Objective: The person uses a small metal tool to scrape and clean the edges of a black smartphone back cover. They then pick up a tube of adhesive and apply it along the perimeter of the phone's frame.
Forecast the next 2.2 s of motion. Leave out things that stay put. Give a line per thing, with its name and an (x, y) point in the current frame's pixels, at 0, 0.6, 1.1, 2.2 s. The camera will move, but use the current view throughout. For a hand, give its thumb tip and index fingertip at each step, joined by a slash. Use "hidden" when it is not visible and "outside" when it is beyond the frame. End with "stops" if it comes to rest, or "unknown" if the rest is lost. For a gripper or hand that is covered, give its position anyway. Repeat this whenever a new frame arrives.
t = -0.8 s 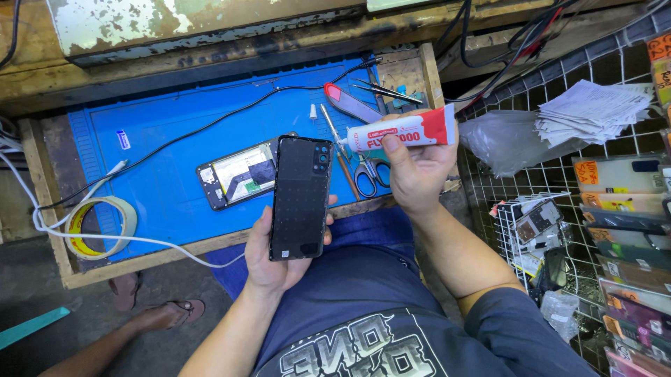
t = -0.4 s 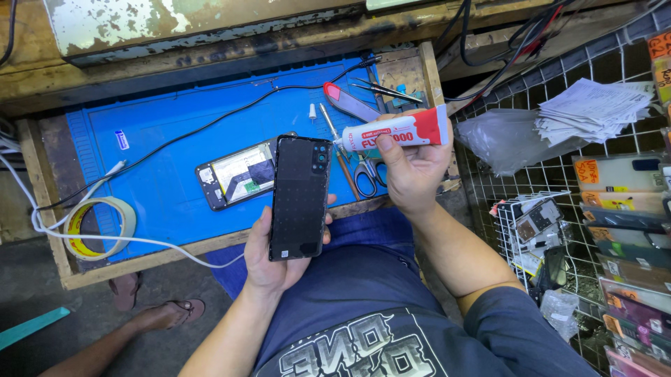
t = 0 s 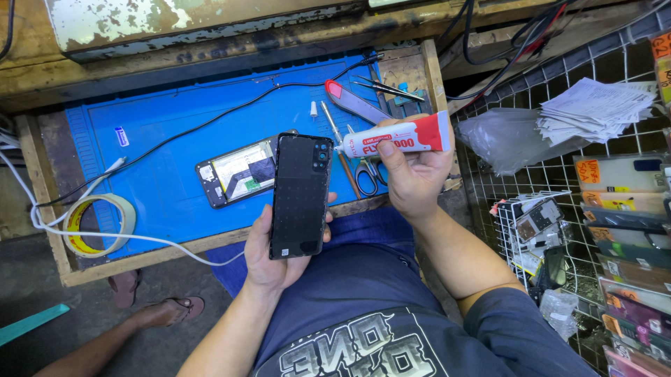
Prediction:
red and white adhesive tube: (396, 137) (394, 152) (390, 164) (390, 171)
right hand: (384, 144)/(401, 125) (380, 157)/(398, 138) (377, 171)/(392, 154) (377, 176)/(389, 160)

